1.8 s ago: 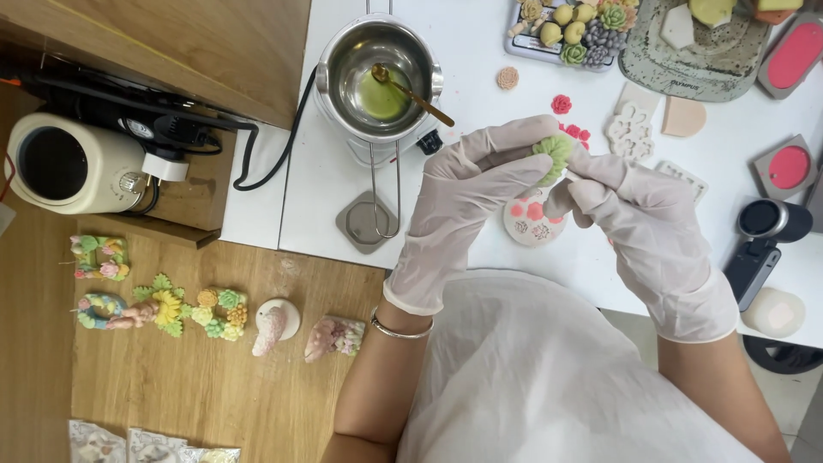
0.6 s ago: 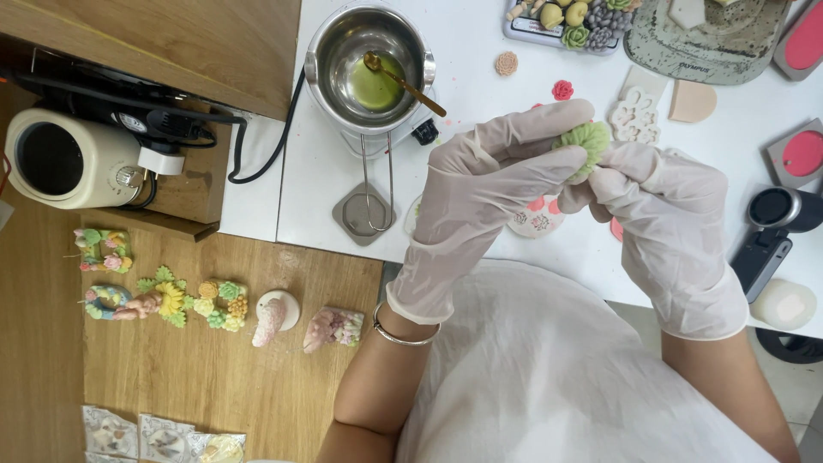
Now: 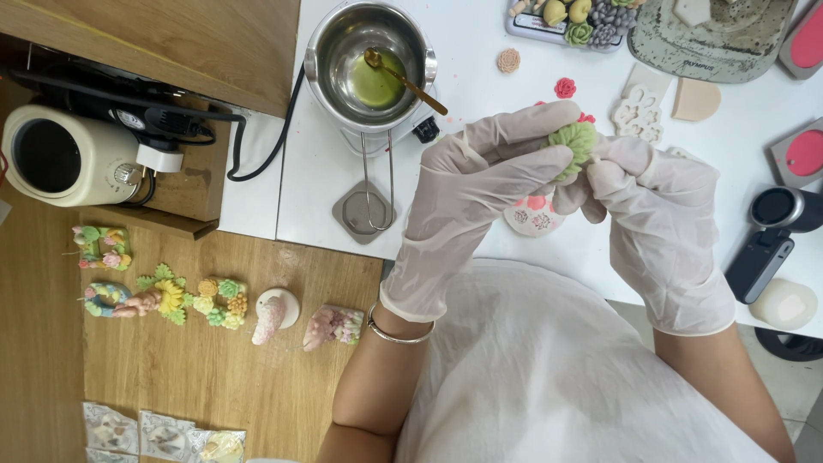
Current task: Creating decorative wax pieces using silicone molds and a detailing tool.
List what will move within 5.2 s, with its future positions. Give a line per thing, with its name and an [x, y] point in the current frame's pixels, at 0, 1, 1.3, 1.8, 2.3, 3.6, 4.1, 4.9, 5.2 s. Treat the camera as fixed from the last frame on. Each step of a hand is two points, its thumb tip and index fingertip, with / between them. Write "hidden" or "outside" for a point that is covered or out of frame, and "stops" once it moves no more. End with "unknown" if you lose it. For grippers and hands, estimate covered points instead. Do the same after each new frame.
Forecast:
green wax leaf: [574, 148] [574, 150] [570, 156] [573, 154] [576, 157] [574, 169] [577, 168] [570, 168] [566, 172]
left hand: [559, 158]/[565, 118] [556, 163]/[566, 126] [552, 167]/[560, 128] [554, 170]/[567, 129] [555, 174]/[569, 134] [555, 188]/[572, 138] [562, 189]/[574, 141] [551, 184]/[564, 139] [547, 186]/[563, 141]
right hand: [594, 168]/[576, 166] [598, 174]/[581, 161] [593, 176]/[573, 162] [600, 176]/[582, 152] [604, 174]/[580, 166] [605, 184]/[585, 170] [594, 187]/[577, 165] [606, 177]/[573, 172] [604, 179]/[573, 177]

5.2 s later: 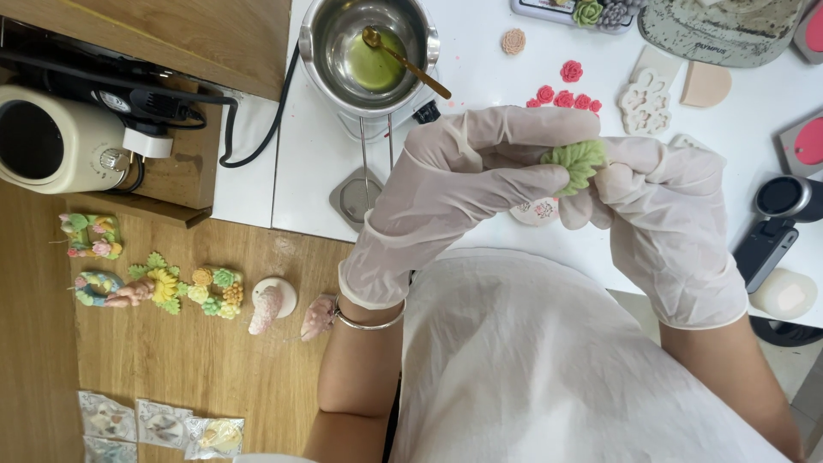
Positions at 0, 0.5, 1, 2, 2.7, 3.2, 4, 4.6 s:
green wax leaf: [577, 165] [569, 171] [570, 158] [568, 175] [568, 174] [527, 149] [573, 177] [572, 184]
left hand: [557, 180]/[575, 131] [543, 185]/[564, 145] [553, 179]/[562, 135] [548, 190]/[567, 150] [548, 189]/[565, 153] [517, 164]/[526, 97] [560, 186]/[572, 107] [560, 195]/[575, 120]
right hand: [615, 171]/[582, 169] [599, 180]/[575, 172] [601, 165]/[567, 159] [596, 177]/[567, 160] [602, 152]/[567, 155] [549, 164]/[548, 181] [614, 196]/[596, 172] [607, 201]/[602, 173]

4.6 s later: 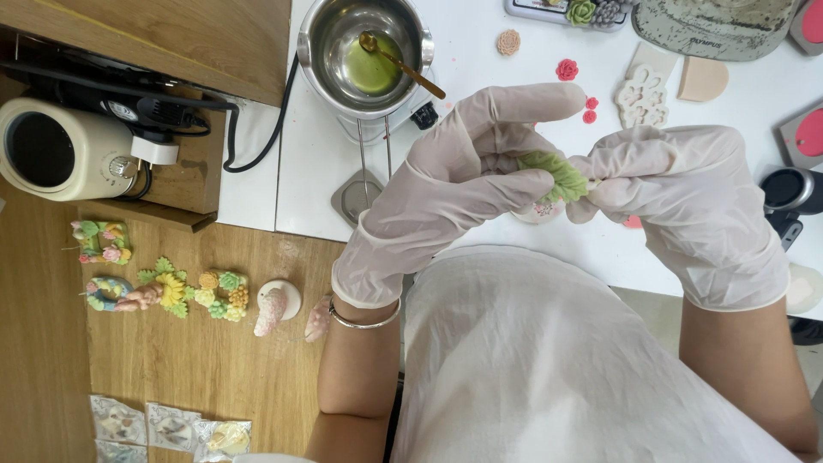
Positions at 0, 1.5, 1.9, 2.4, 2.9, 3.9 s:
green wax leaf: [557, 175] [541, 139] [551, 147] [550, 154] [552, 160] [546, 135]
orange-handled detailing tool: [593, 185] hidden [580, 163] [580, 176] [578, 180] [607, 185]
left hand: [544, 185]/[558, 111] [538, 145]/[514, 55] [543, 148]/[526, 59] [545, 155]/[536, 63] [548, 165]/[539, 72] [553, 137]/[523, 87]
right hand: [597, 192]/[592, 164] [593, 159]/[566, 154] [589, 169]/[574, 147] [587, 183]/[576, 162] [583, 189]/[575, 171] [594, 136]/[576, 150]

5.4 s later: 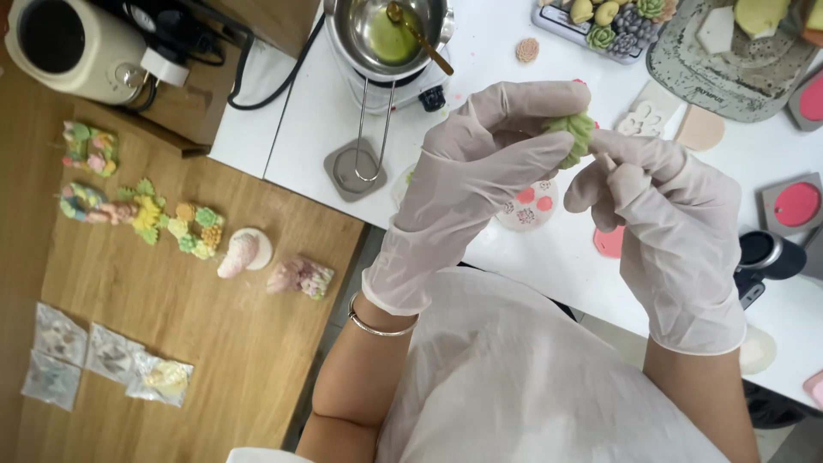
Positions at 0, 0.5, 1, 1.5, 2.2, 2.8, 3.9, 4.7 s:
green wax leaf: [574, 136] [567, 127] [581, 122] [589, 92] [573, 92] [578, 100] stops
orange-handled detailing tool: [608, 163] [587, 165] [598, 158] hidden hidden hidden hidden hidden
left hand: [559, 141]/[571, 108] [545, 127]/[565, 100] [557, 129]/[578, 99] [573, 108]/[586, 54] [555, 108]/[577, 64] [562, 123]/[581, 73] stops
right hand: [623, 172]/[597, 157] [599, 166]/[582, 158] [607, 159]/[597, 150] [615, 135]/[591, 128] [608, 137]/[586, 136] [602, 138]/[590, 131] [607, 146]/[586, 124] [611, 143]/[592, 129]

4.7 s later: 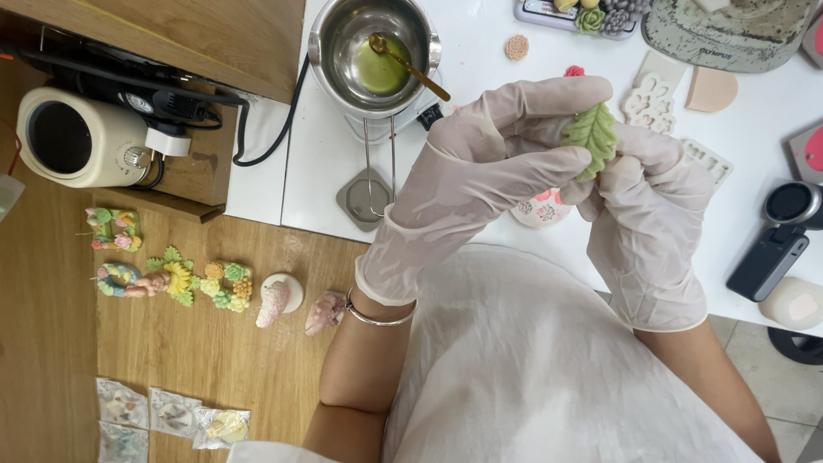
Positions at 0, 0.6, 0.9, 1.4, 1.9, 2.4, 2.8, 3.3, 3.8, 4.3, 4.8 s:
green wax leaf: [592, 139] [585, 141] [585, 144] [581, 157] [593, 154] [587, 159] [563, 134] [569, 128] [555, 115] [584, 126] [592, 138]
orange-handled detailing tool: hidden hidden hidden hidden hidden hidden [589, 172] [595, 204] [631, 176] [599, 161] [605, 158]
left hand: [574, 159]/[584, 106] [570, 165]/[582, 109] [564, 168]/[581, 112] [564, 184]/[584, 128] [575, 183]/[593, 125] [562, 181]/[583, 132] [547, 158]/[546, 76] [556, 174]/[554, 133] [535, 109]/[542, 103] [563, 124]/[573, 95] [568, 138]/[581, 106]
right hand: [624, 165]/[601, 148] [625, 171]/[593, 148] [624, 172]/[592, 153] [612, 174]/[593, 162] [626, 172]/[603, 149] [627, 173]/[606, 158] [599, 122]/[576, 135] [611, 136]/[593, 144] [634, 126]/[606, 92] [618, 159]/[597, 146] [609, 165]/[594, 158]

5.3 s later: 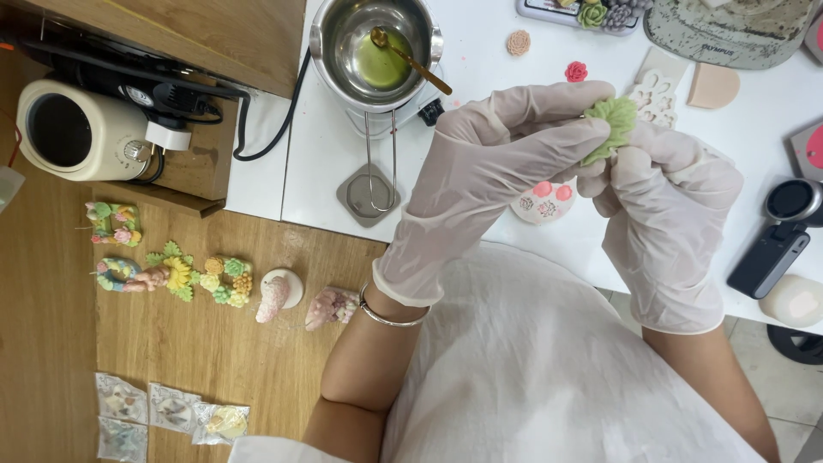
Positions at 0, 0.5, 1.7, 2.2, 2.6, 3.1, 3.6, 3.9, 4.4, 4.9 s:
green wax leaf: [612, 127] [602, 120] [599, 124] [596, 123] [588, 126] [583, 136] [574, 113] [581, 118] [591, 123] [593, 123]
orange-handled detailing tool: [615, 151] [623, 148] [615, 154] [609, 156] [603, 157] [596, 162] [610, 156] [608, 158] [615, 157] [616, 155]
left hand: [586, 133]/[594, 101] [577, 129]/[588, 100] [574, 141]/[582, 103] [570, 135]/[580, 96] [561, 137]/[573, 96] [559, 150]/[569, 103] [570, 134]/[575, 78] [574, 139]/[580, 83] [583, 145]/[591, 88] [584, 146]/[593, 88]
right hand: [627, 154]/[605, 146] [645, 150]/[617, 119] [635, 155]/[606, 143] [634, 158]/[606, 149] [627, 154]/[600, 157] [616, 158]/[587, 156] [628, 159]/[605, 136] [624, 161]/[605, 145] [630, 159]/[609, 139] [630, 158]/[610, 138]

